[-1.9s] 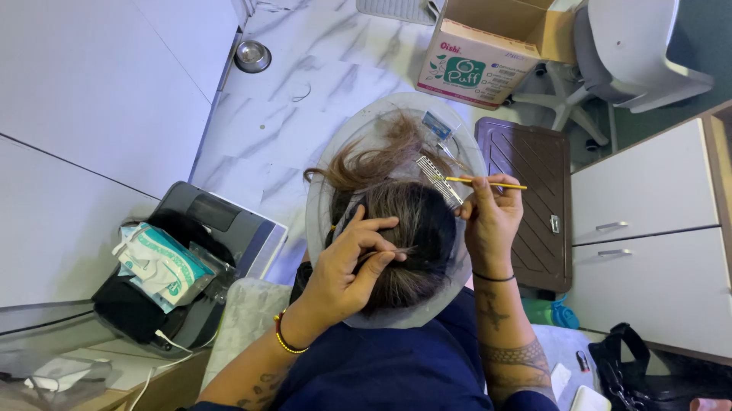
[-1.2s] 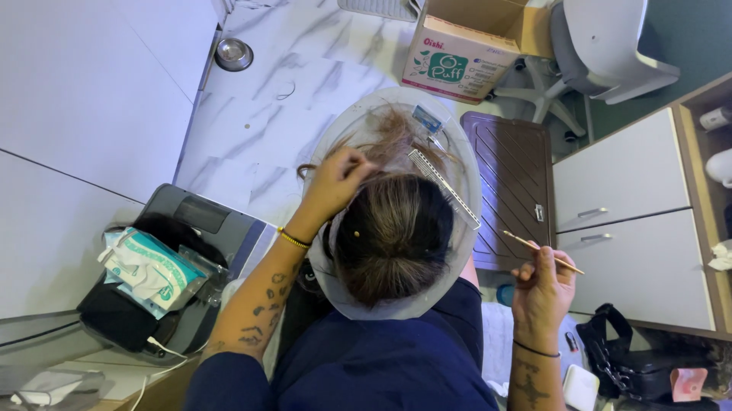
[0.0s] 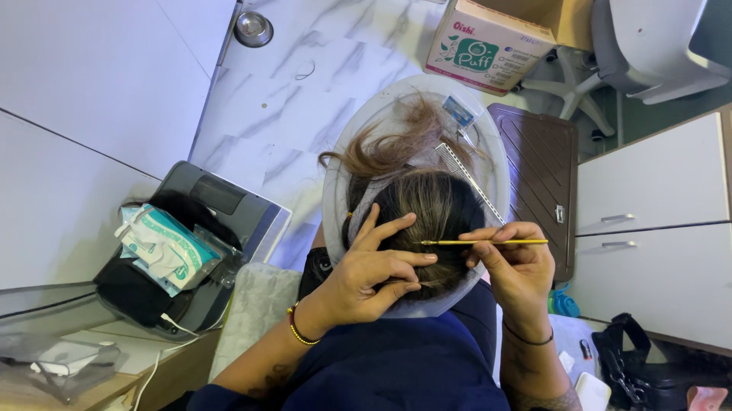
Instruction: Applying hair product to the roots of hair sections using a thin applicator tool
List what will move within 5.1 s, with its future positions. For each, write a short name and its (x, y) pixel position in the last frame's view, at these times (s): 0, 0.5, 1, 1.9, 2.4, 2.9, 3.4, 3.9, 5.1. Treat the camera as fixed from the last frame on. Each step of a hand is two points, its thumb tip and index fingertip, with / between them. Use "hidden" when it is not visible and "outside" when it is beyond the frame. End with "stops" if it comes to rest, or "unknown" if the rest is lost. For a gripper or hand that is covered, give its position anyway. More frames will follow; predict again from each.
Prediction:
thin gold hair needle tool: (485, 242) (484, 234) (472, 226) (474, 228) (474, 228) (481, 228) (482, 223) (468, 164) (484, 233)
left hand: (424, 283)/(419, 284) (424, 285)/(419, 286) (417, 281)/(411, 280) (383, 240)/(382, 247) (387, 235)/(386, 240) (393, 238)/(391, 243) (393, 243)/(392, 247) (406, 287)/(407, 287) (421, 284)/(416, 286)
right hand: (479, 244)/(501, 237) (482, 234)/(500, 227) (471, 226)/(486, 218) (470, 229)/(486, 218) (471, 229)/(487, 219) (478, 229)/(493, 219) (477, 222)/(492, 217) (465, 163)/(480, 161) (479, 236)/(495, 230)

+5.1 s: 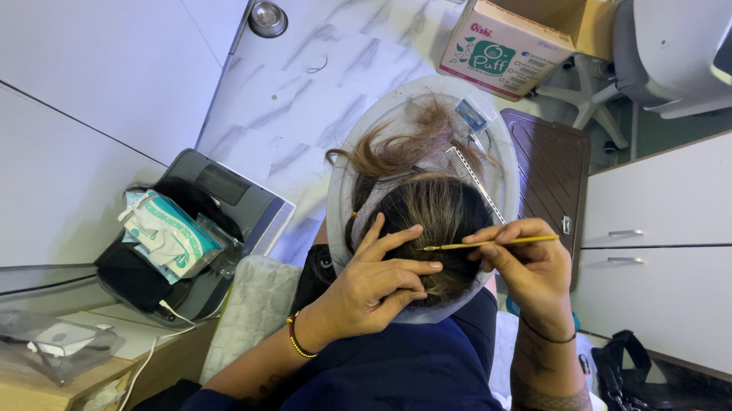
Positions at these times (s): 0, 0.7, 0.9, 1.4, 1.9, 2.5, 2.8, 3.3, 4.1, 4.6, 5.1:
thin gold hair needle tool: (491, 243) (471, 235) (468, 234) (466, 234) (477, 243) (480, 242) (482, 240) stops
thin strand of brown hair: hidden hidden (405, 259) (390, 233) (404, 214) (408, 245) stops
left hand: (423, 292)/(418, 294) (404, 280)/(402, 278) (395, 263)/(393, 262) (380, 229)/(380, 231) (400, 208)/(396, 209) (397, 242)/(392, 244) (405, 245)/(400, 246) (404, 243)/(401, 246) (405, 245)/(402, 246) (401, 244)/(396, 245) (400, 238)/(398, 242)
right hand: (485, 246)/(502, 241) (471, 233)/(485, 229) (468, 232)/(483, 228) (467, 233)/(480, 223) (479, 243)/(492, 238) (484, 244)/(495, 236) (486, 243)/(496, 234) (485, 241)/(494, 234) (487, 241)/(497, 235) (487, 240)/(497, 234) (490, 239)/(502, 232)

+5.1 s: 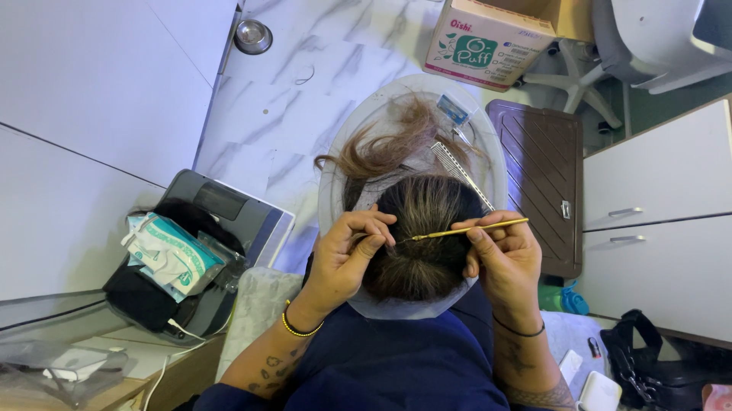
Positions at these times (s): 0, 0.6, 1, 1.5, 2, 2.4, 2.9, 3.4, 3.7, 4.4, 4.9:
thin gold hair needle tool: (470, 229) (475, 236) (471, 206) (472, 171) (483, 234) (480, 233) (466, 223) (468, 225) (467, 224) (473, 222) (472, 227)
left hand: (381, 234)/(380, 239) (385, 237)/(384, 243) (386, 242)/(384, 246) (408, 282)/(400, 287) (413, 283)/(409, 284) (413, 283)/(409, 284) (411, 284)/(406, 283) (388, 240)/(383, 240) (380, 243)/(380, 247) (384, 238)/(383, 243) (383, 233)/(382, 240)
right hand: (473, 228)/(485, 221) (480, 235)/(491, 231) (471, 203)/(484, 198) (468, 170)/(485, 169) (486, 234)/(503, 223) (479, 236)/(497, 225) (469, 221)/(480, 214) (473, 223)/(483, 215) (472, 223)/(482, 215) (479, 219)/(492, 211) (475, 227)/(490, 218)

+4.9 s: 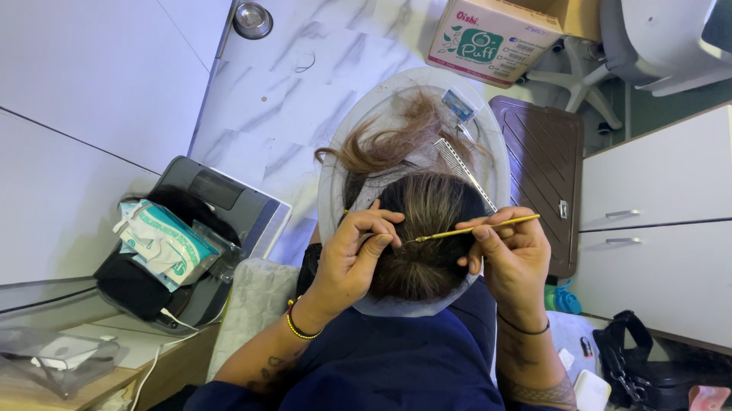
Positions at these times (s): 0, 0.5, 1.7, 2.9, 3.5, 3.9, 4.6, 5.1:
thin gold hair needle tool: (477, 227) (475, 231) (476, 175) (474, 213) (474, 224) (473, 223) (482, 221) (481, 220)
left hand: (388, 232)/(387, 238) (393, 234)/(391, 241) (417, 283)/(413, 282) (416, 279)/(412, 280) (396, 244)/(388, 241) (385, 243)/(385, 248) (387, 237)/(386, 243) (386, 232)/(385, 240)
right hand: (481, 227)/(496, 219) (480, 231)/(496, 223) (475, 170)/(491, 168) (481, 209)/(492, 202) (476, 227)/(489, 216) (475, 224)/(486, 214) (485, 219)/(496, 212) (485, 221)/(500, 213)

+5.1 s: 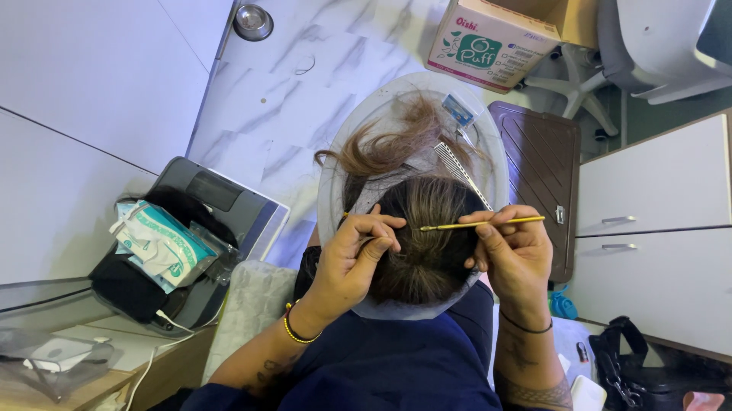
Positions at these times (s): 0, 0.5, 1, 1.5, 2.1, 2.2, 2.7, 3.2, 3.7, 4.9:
thin gold hair needle tool: (482, 224) (540, 229) (477, 302) (469, 305) (456, 314) (461, 287) (480, 303) (499, 319) (463, 327) (546, 316)
thin strand of brown hair: (396, 241) (401, 275) (445, 335) (438, 314) (433, 315) (437, 315) (442, 334) (452, 322) (438, 329) (444, 294)
left hand: (387, 235)/(386, 243) (393, 279)/(387, 276) (433, 344)/(426, 338) (424, 321)/(421, 320) (430, 317)/(429, 315) (428, 315)/(428, 317) (436, 342)/(441, 335) (424, 326)/(424, 338) (434, 338)/(433, 337) (193, 216)/(109, 224)
right hand: (485, 225)/(500, 218) (575, 224)/(557, 226) (466, 348)/(445, 301) (446, 333)/(441, 287) (450, 321)/(439, 318) (450, 318)/(445, 312) (447, 335)/(450, 335) (481, 329)/(482, 314) (445, 336)/(447, 326) (501, 293)/(524, 270)

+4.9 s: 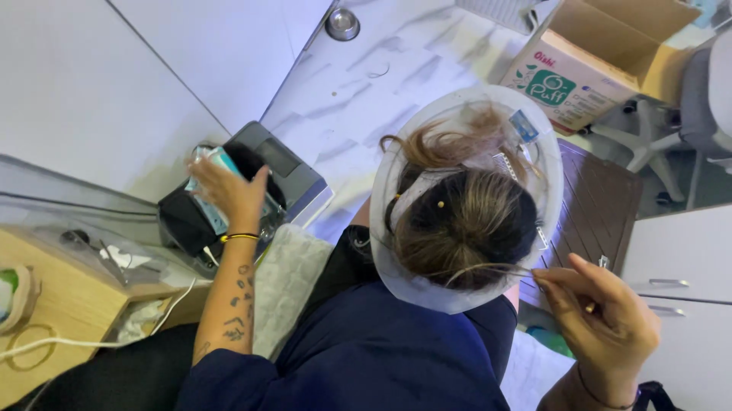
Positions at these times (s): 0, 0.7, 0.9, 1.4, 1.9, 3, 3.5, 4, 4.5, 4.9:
thin gold hair needle tool: (590, 306) (573, 304) (575, 303) (616, 314) hidden (646, 294) (635, 291) (635, 287) (625, 272) (584, 259)
thin strand of brown hair: (489, 269) (488, 273) (489, 273) (504, 271) hidden (535, 266) (526, 267) (525, 266) (516, 259) (504, 247)
white tissue: hidden (201, 177) (196, 165) (354, 293) (490, 310) hidden hidden (243, 278) hidden hidden
left hand: (265, 168)/(200, 155) (163, 166)/(163, 183) (148, 148)/(153, 149) (354, 264)/(375, 254) (410, 293)/(534, 288) unknown
right hand: (547, 280)/(576, 259) (525, 283)/(552, 258) (528, 282)/(554, 257) (561, 284)/(592, 261) (582, 292)/(610, 268) (581, 277)/(611, 266) (576, 274)/(603, 263) (573, 269)/(602, 260) (562, 254)/(589, 243) (531, 250)/(554, 228)

